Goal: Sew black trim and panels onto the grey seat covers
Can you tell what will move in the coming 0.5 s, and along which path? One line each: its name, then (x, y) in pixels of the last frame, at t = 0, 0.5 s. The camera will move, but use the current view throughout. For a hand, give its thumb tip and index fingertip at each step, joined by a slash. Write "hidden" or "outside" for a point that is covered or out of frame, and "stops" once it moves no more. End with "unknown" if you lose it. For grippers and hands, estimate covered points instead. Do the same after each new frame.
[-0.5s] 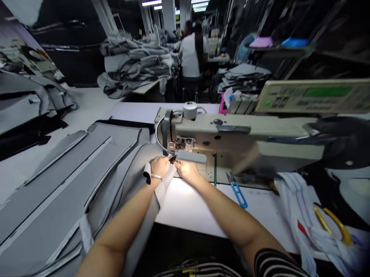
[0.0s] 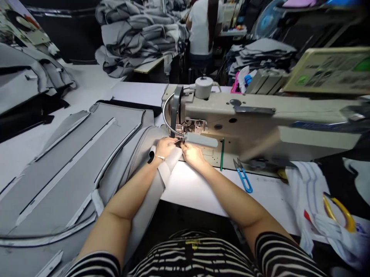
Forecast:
left hand: (173, 146)/(178, 144) (175, 151)/(176, 152)

